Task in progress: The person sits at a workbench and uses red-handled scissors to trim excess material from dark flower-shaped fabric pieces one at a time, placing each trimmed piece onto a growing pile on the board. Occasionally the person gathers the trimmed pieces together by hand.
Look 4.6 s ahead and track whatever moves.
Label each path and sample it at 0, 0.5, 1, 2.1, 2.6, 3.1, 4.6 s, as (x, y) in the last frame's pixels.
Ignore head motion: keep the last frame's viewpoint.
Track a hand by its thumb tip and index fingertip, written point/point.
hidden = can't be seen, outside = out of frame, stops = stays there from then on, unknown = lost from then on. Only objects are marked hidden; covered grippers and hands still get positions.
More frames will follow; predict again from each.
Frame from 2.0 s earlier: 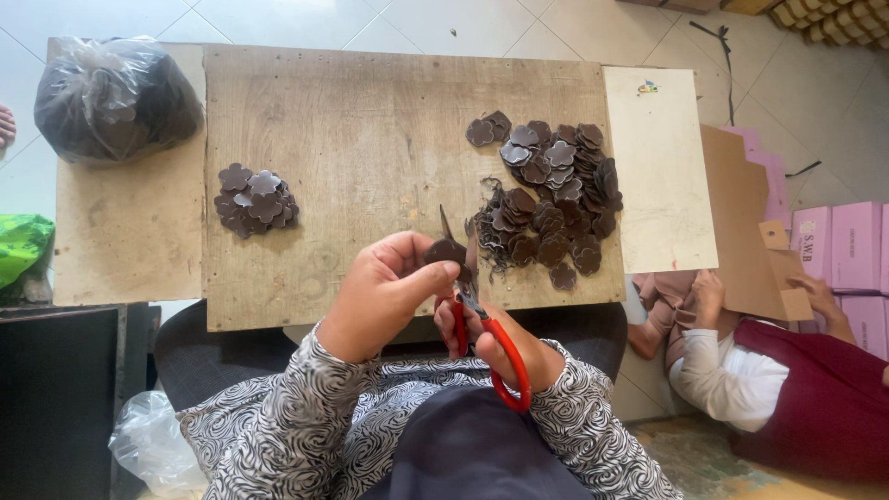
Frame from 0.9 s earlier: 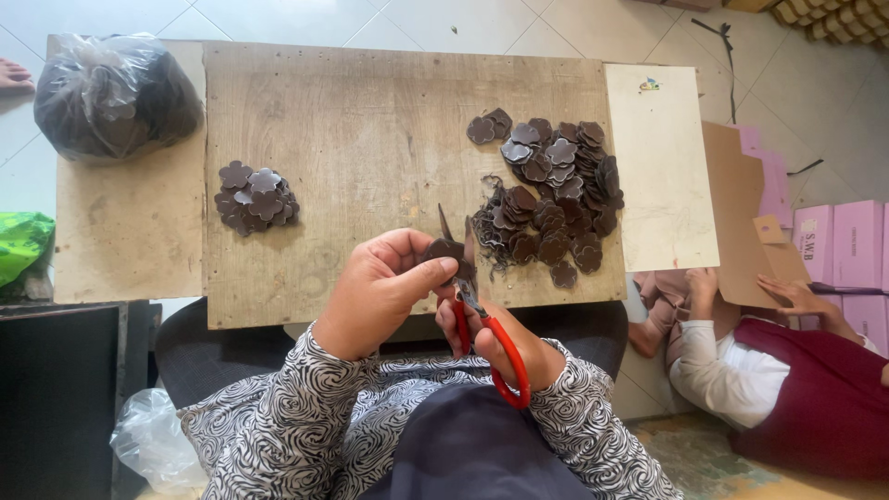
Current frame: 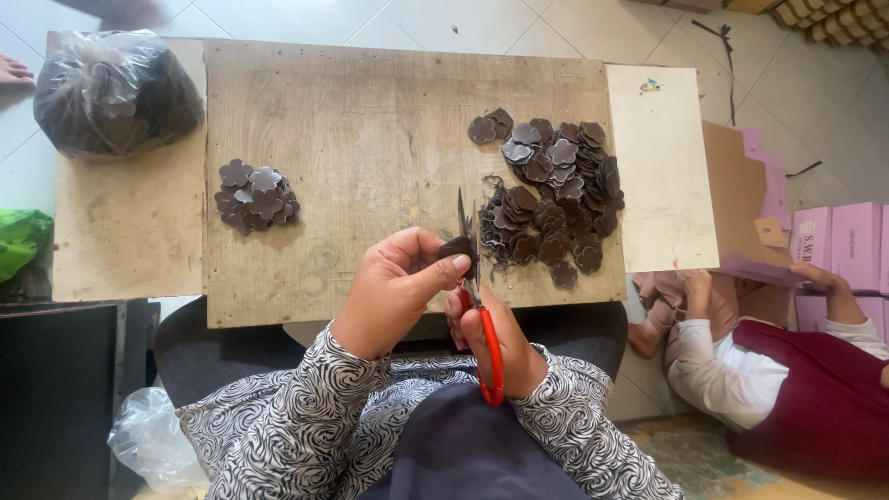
dark flower-shaped fabric piece: (457, 254) (463, 254) (458, 251) (446, 249) (442, 248) (436, 246) (421, 246)
left hand: (458, 262)/(455, 258) (458, 254)/(456, 253) (452, 248)/(453, 247) (441, 244)/(445, 244) (438, 242)/(443, 242) (433, 241)/(437, 241) (424, 245)/(428, 240)

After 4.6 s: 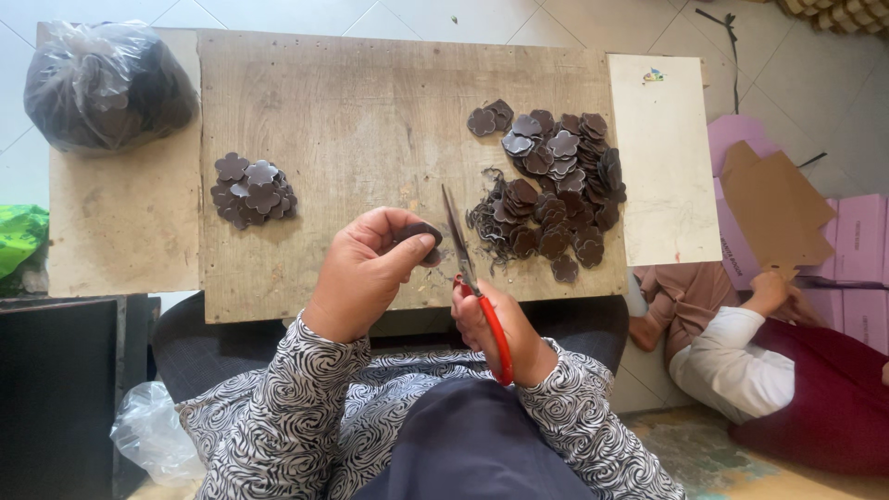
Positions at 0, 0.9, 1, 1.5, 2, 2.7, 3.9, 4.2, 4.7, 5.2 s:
red-handled scissors: (472, 286) (463, 299) stops
left hand: (423, 239)/(427, 234) (431, 248)/(416, 219) (432, 249)/(415, 220) (431, 251)/(412, 221) (430, 250)/(409, 218) (432, 254)/(411, 223) (435, 254)/(414, 228) (436, 253)/(414, 226) (436, 258)/(422, 239) (435, 249)/(425, 240)
right hand: (468, 300)/(460, 315) (464, 321)/(445, 320) (460, 321)/(448, 319) (464, 319)/(454, 329) (464, 315)/(457, 328) (466, 321)/(457, 329) (466, 325)/(448, 324) (468, 322)/(453, 326) (469, 331)/(439, 315) (468, 322)/(449, 323)

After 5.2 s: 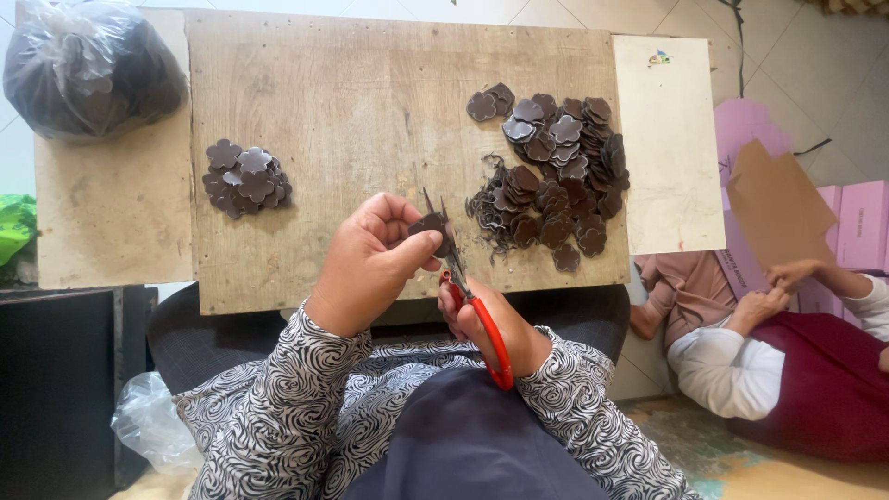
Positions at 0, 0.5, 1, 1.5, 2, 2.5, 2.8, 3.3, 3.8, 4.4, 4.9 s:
dark flower-shaped fabric piece: (431, 232) (439, 241) (441, 241) (441, 242) (454, 244) (452, 241) (449, 242) (445, 243) (434, 240) (426, 237) (418, 227)
left hand: (434, 237)/(423, 228) (442, 247)/(437, 241) (443, 243)/(444, 243) (445, 246)/(447, 246) (451, 244)/(448, 245) (450, 242)/(446, 243) (444, 239)/(445, 240) (441, 239)/(441, 241) (432, 238)/(433, 239) (427, 233)/(428, 234) (425, 231)/(426, 226)
right hand: (468, 312)/(448, 313) (475, 319)/(435, 310) (481, 315)/(440, 314) (477, 312)/(441, 312) (470, 300)/(445, 306) (473, 297)/(455, 307) (473, 296)/(455, 310) (473, 303)/(451, 306) (469, 296)/(460, 311) (464, 298)/(457, 316) (458, 291)/(452, 301)

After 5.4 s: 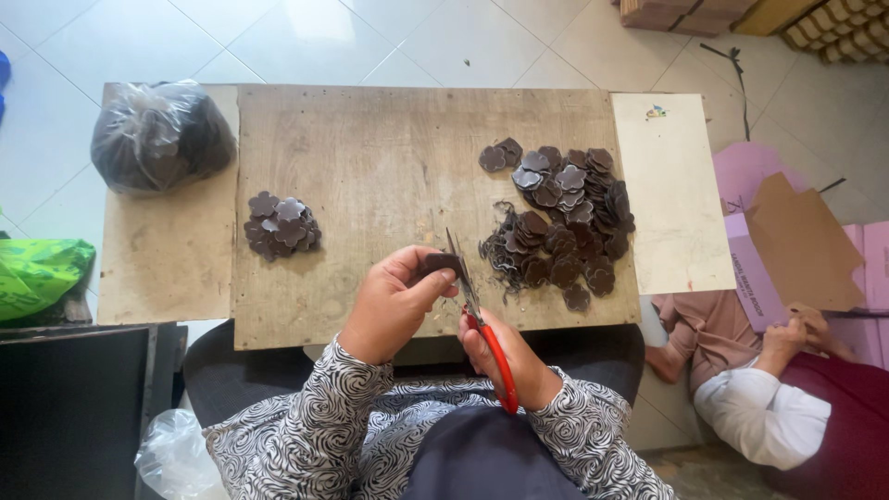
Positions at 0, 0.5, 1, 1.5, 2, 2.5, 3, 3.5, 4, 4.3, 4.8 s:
left hand: (448, 274)/(450, 268) (448, 274)/(451, 266) (447, 271)/(448, 263) (441, 263)/(446, 256) (443, 266)/(446, 250) (436, 258)/(448, 253) (447, 270)/(446, 257) (451, 275)/(450, 264) stops
right hand: (468, 333)/(462, 342) (468, 335)/(460, 343) (462, 334)/(456, 340) (457, 328)/(453, 333) (467, 331)/(455, 329) (474, 348)/(451, 340) (472, 351)/(452, 341) (477, 348)/(456, 343) (481, 344)/(456, 343) stops

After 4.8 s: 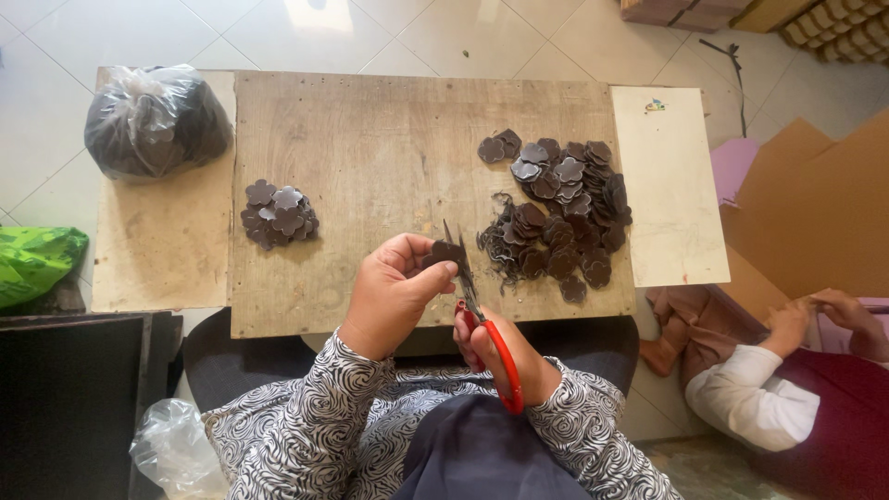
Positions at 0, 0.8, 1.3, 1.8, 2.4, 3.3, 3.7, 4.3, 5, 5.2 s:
dark flower-shaped fabric piece: (446, 257) (444, 255) (440, 259) (437, 258) (436, 261) (437, 262) (440, 270) (444, 265) (461, 272) (462, 271)
left hand: (449, 266)/(447, 254) (446, 264)/(444, 253) (446, 271)/(443, 258) (443, 270)/(434, 250) (442, 274)/(428, 251) (440, 273)/(419, 254) (446, 281)/(424, 258) (445, 275)/(435, 267) (458, 280)/(458, 277) (461, 277)/(461, 277)
right hand: (479, 330)/(462, 340) (481, 330)/(466, 342) (478, 336)/(460, 339) (477, 333)/(468, 343) (473, 339)/(464, 344) (476, 338)/(467, 349) (469, 351)/(456, 340) (478, 345)/(455, 341) (498, 347)/(444, 332) (498, 347)/(445, 334)

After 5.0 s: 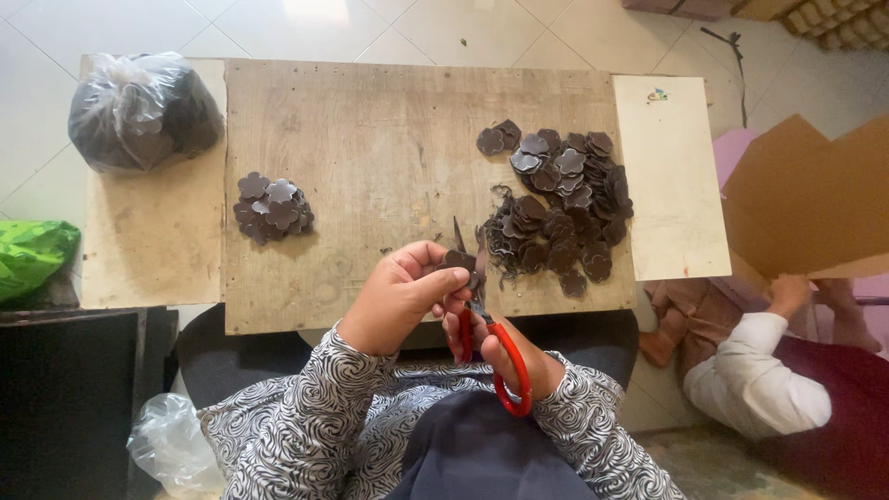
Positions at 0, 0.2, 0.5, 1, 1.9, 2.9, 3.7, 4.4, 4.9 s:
dark flower-shaped fabric piece: (460, 265) (460, 264) (464, 260) (463, 260) (464, 267) (451, 266) (441, 259) (433, 249) (435, 258)
left hand: (457, 273)/(457, 271) (460, 271)/(460, 270) (461, 268)/(463, 267) (463, 266)/(461, 266) (464, 273)/(460, 272) (449, 265)/(450, 268) (436, 257)/(434, 257) (430, 254)/(432, 254) (434, 264)/(433, 267)
right hand: (498, 342)/(442, 326) (498, 342)/(444, 328) (503, 335)/(447, 328) (504, 336)/(448, 329) (486, 323)/(467, 333) (483, 322)/(467, 332) (475, 321)/(467, 335) (473, 335)/(455, 335) (471, 346)/(460, 335)

